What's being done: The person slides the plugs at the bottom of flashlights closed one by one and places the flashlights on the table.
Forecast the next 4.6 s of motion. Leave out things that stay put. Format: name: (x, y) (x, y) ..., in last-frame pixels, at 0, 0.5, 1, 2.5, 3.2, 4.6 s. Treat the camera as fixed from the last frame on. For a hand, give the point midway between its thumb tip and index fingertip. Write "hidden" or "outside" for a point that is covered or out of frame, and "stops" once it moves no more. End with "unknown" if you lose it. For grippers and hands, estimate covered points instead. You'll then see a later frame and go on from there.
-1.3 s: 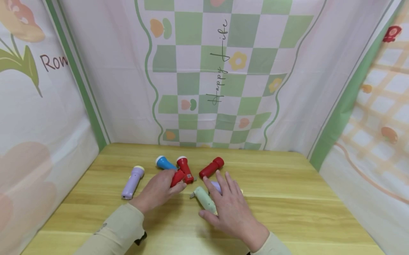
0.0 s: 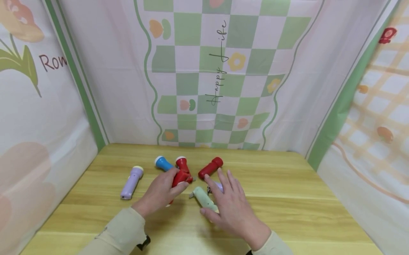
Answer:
red flashlight with white rim: (176, 184) (177, 187) (179, 190) (187, 192) (190, 195) (194, 200)
left hand: (193, 181) (193, 182) (196, 183) (202, 184) (203, 187) (209, 194)

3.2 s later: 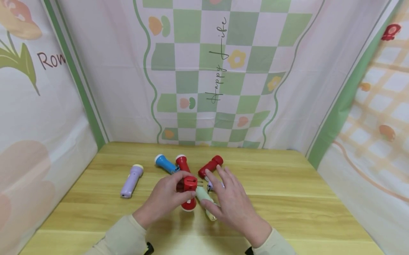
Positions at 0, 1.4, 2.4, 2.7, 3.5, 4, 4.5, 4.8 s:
red flashlight with white rim: (190, 193) (194, 199) (195, 200) stops
left hand: (203, 185) (209, 193) (210, 193) stops
right hand: (212, 186) (205, 189) (207, 192) stops

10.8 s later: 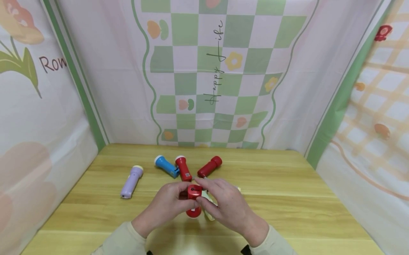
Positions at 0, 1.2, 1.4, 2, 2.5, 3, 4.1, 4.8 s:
red flashlight with white rim: (194, 200) (193, 196) (194, 194) (193, 192) (190, 189) (186, 186) (177, 182) (161, 178)
left hand: (210, 197) (209, 194) (209, 194) (206, 192) (201, 183) (198, 187) (183, 180) (173, 177)

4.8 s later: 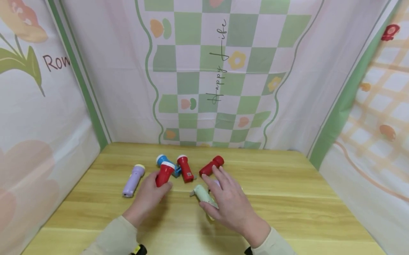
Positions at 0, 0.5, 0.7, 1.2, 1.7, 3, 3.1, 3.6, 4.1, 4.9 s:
red flashlight with white rim: (162, 178) (159, 177) (158, 178) (157, 179) (155, 179) (150, 178) (150, 178) stops
left hand: (175, 176) (171, 180) (169, 183) (166, 185) (165, 184) (159, 181) (158, 182) stops

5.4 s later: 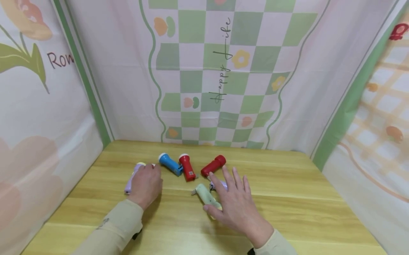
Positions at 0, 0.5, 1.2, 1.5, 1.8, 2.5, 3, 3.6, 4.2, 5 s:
left hand: (168, 175) (173, 168) (179, 163) (181, 163) (182, 163) (184, 164) (184, 166) (183, 169) (182, 171) (181, 167)

